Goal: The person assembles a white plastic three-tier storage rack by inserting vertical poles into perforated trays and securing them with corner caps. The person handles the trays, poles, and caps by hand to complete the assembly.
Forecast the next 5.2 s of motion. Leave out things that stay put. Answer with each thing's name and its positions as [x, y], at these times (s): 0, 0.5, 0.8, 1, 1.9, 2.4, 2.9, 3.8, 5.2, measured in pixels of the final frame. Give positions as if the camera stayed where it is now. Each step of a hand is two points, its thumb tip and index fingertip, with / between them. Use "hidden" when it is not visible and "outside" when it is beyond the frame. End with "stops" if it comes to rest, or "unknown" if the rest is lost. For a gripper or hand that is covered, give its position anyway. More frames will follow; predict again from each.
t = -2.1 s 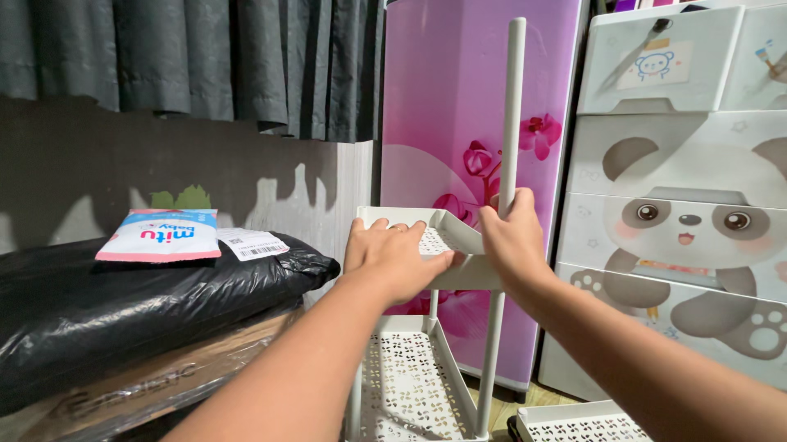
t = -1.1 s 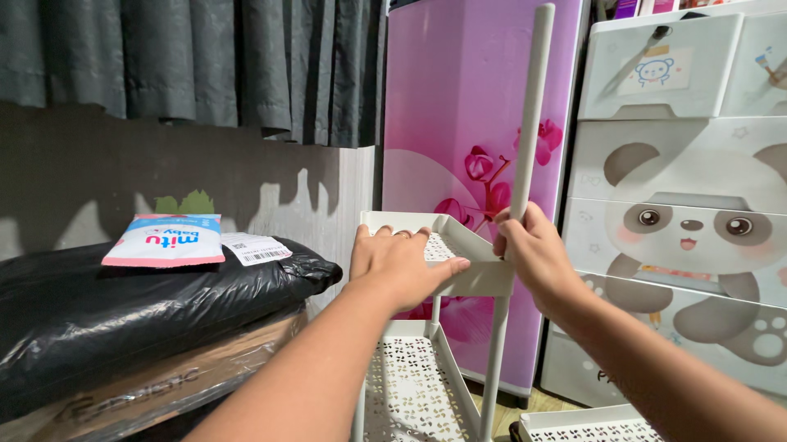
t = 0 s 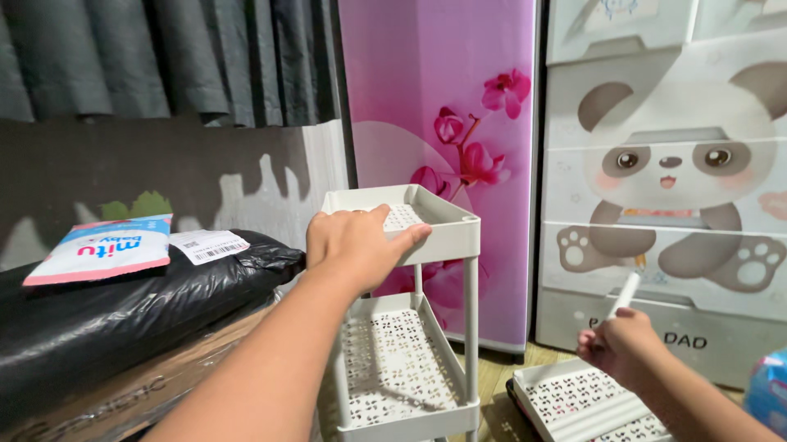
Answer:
white three-tier plastic rack: [400, 331] [423, 329] [426, 330] [428, 329] [374, 338] [364, 350] [368, 355] [366, 348] [372, 347]
white plastic pole: [617, 311] [603, 412] [596, 412] [596, 412] hidden hidden hidden hidden hidden
left hand: [427, 233]/[383, 228] [455, 230]/[411, 235] [457, 231]/[413, 241] [457, 232]/[414, 241] [334, 272]/[314, 243] [341, 274]/[331, 239] [394, 260]/[378, 237] [390, 204]/[377, 188] [364, 205]/[356, 174]
right hand: [596, 332]/[596, 319] [621, 402]/[626, 402] [602, 422]/[636, 396] [583, 395]/[598, 377] [413, 258]/[399, 258] [417, 252]/[394, 265] [403, 258]/[385, 271] [403, 206]/[389, 223] [387, 191]/[369, 220]

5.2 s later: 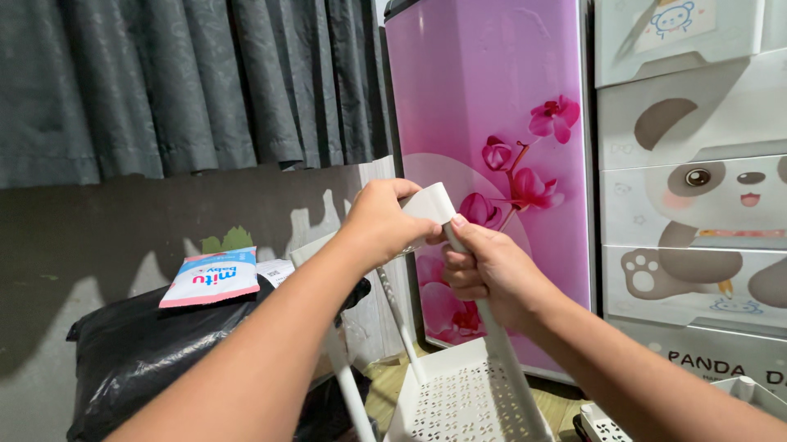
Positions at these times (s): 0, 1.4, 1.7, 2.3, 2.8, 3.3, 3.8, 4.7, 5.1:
white three-tier plastic rack: [449, 362] [484, 354] [478, 363] [483, 368] [513, 367] [524, 371] [513, 372] [495, 369] [494, 364]
left hand: [436, 231]/[426, 204] [394, 249]/[403, 210] [432, 268]/[440, 225] [499, 264]/[499, 235] [555, 265]/[563, 230] [583, 263]/[590, 246] [561, 253]/[565, 245] [512, 222]/[516, 215] [515, 220]/[518, 213]
right hand: [457, 217]/[442, 244] [518, 201]/[510, 208] [538, 230]/[536, 235] [553, 240]/[548, 245] [576, 272]/[554, 271] [637, 281]/[613, 284] [613, 279]/[590, 282] [563, 239]/[547, 254] [568, 237]/[544, 249]

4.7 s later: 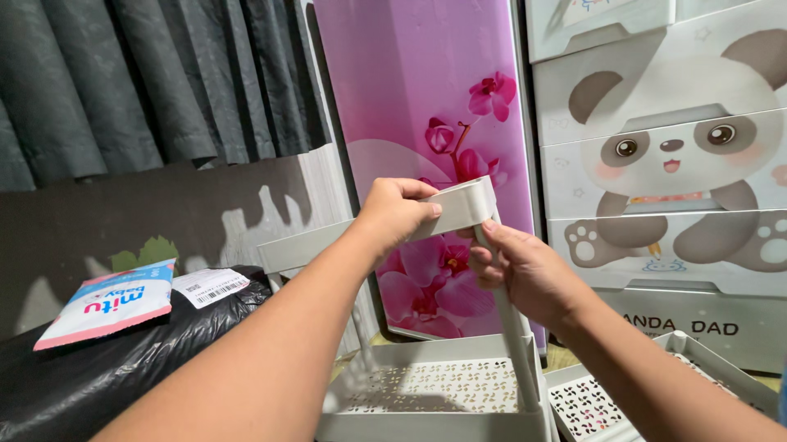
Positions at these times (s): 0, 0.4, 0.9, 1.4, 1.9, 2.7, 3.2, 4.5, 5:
white three-tier plastic rack: [430, 362] [430, 358] [429, 358] [445, 356] [450, 355] [423, 384] [414, 379] [428, 359] [432, 362]
left hand: [438, 207]/[443, 199] [441, 205]/[446, 197] [442, 195]/[446, 189] [386, 255]/[385, 220] [336, 297]/[325, 276] [417, 259]/[418, 255] [395, 278]/[389, 263] [418, 205]/[409, 206] [400, 226]/[400, 214]
right hand: [488, 220]/[474, 237] [493, 218]/[472, 232] [494, 210]/[463, 229] [522, 238]/[517, 253] [537, 233]/[531, 233] [413, 295]/[390, 318] [412, 292]/[392, 303] [434, 227]/[411, 250] [418, 246]/[404, 255]

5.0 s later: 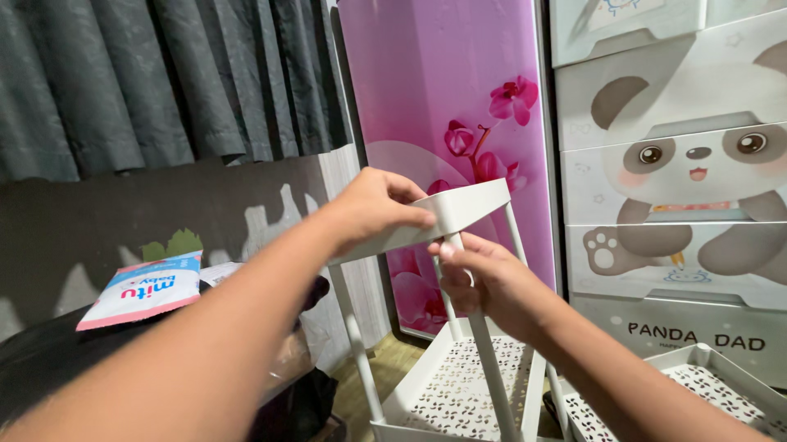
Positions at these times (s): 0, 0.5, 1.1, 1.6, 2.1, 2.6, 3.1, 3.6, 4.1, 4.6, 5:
white three-tier plastic rack: [457, 356] [445, 354] [438, 354] [449, 356] [446, 367] [451, 372] [455, 360] [458, 362] [474, 362] [457, 361] [448, 358]
left hand: [429, 224]/[428, 212] [352, 257]/[360, 234] [390, 258]/[400, 252] [446, 257]/[460, 229] [434, 269]/[444, 248] [443, 244]/[450, 229] [445, 196]/[449, 184] [427, 232]/[442, 197] [382, 256]/[392, 230] [411, 251]/[414, 219] [438, 265]/[447, 234]
right hand: [448, 244]/[432, 253] [464, 275]/[464, 284] [492, 259]/[489, 256] [528, 254]/[526, 253] [446, 286]/[425, 300] [449, 274]/[430, 285] [457, 228]/[436, 245] [441, 253]/[441, 268] [474, 271]/[479, 289] [523, 259]/[522, 277] [547, 249]/[536, 256]

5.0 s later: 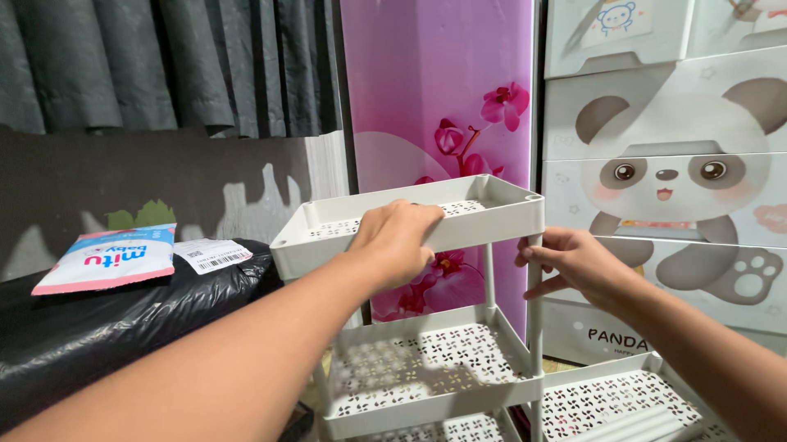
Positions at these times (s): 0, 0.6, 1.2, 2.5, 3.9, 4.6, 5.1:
white three-tier plastic rack: [424, 344] [412, 356] [402, 350] [405, 357] [435, 352] [422, 351] [432, 351]
left hand: [424, 253]/[435, 223] [355, 255]/[377, 231] [312, 280]/[324, 277] [312, 236]/[313, 246] [358, 285]/[359, 274] [339, 271]/[345, 270] [414, 281]/[421, 280]
right hand: [527, 248]/[516, 254] [514, 256]/[513, 260] [375, 275]/[361, 225] [360, 238]/[360, 198] [475, 257]/[469, 226] [455, 304]/[458, 310] [524, 261]/[520, 253]

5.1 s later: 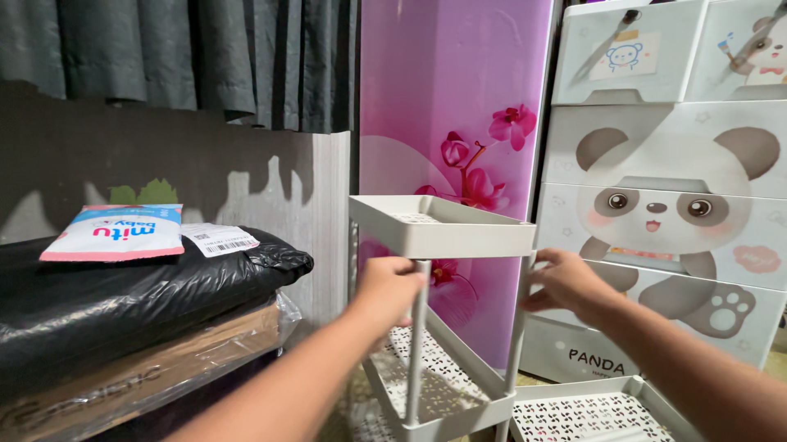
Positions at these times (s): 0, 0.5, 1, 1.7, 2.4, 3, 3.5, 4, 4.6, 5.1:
white three-tier plastic rack: [430, 350] [431, 343] [432, 347] [428, 353] [417, 358] [412, 361] [407, 362] [416, 360] [423, 346] [420, 344]
left hand: [422, 279]/[428, 280] [554, 330]/[546, 307] [337, 256]/[317, 247] [318, 263]/[324, 262] [336, 257]/[346, 270] [319, 217]/[324, 234] [305, 223]/[314, 248] [393, 264]/[405, 278] [342, 257]/[328, 240] [350, 266]/[362, 267]
right hand: [527, 272]/[522, 265] [524, 216]/[547, 215] [544, 216]/[536, 228] [558, 221]/[538, 219] [399, 253]/[387, 212] [381, 225]/[373, 183] [383, 237]/[370, 205] [442, 249]/[434, 218] [507, 247]/[486, 230] [462, 263]/[460, 230]

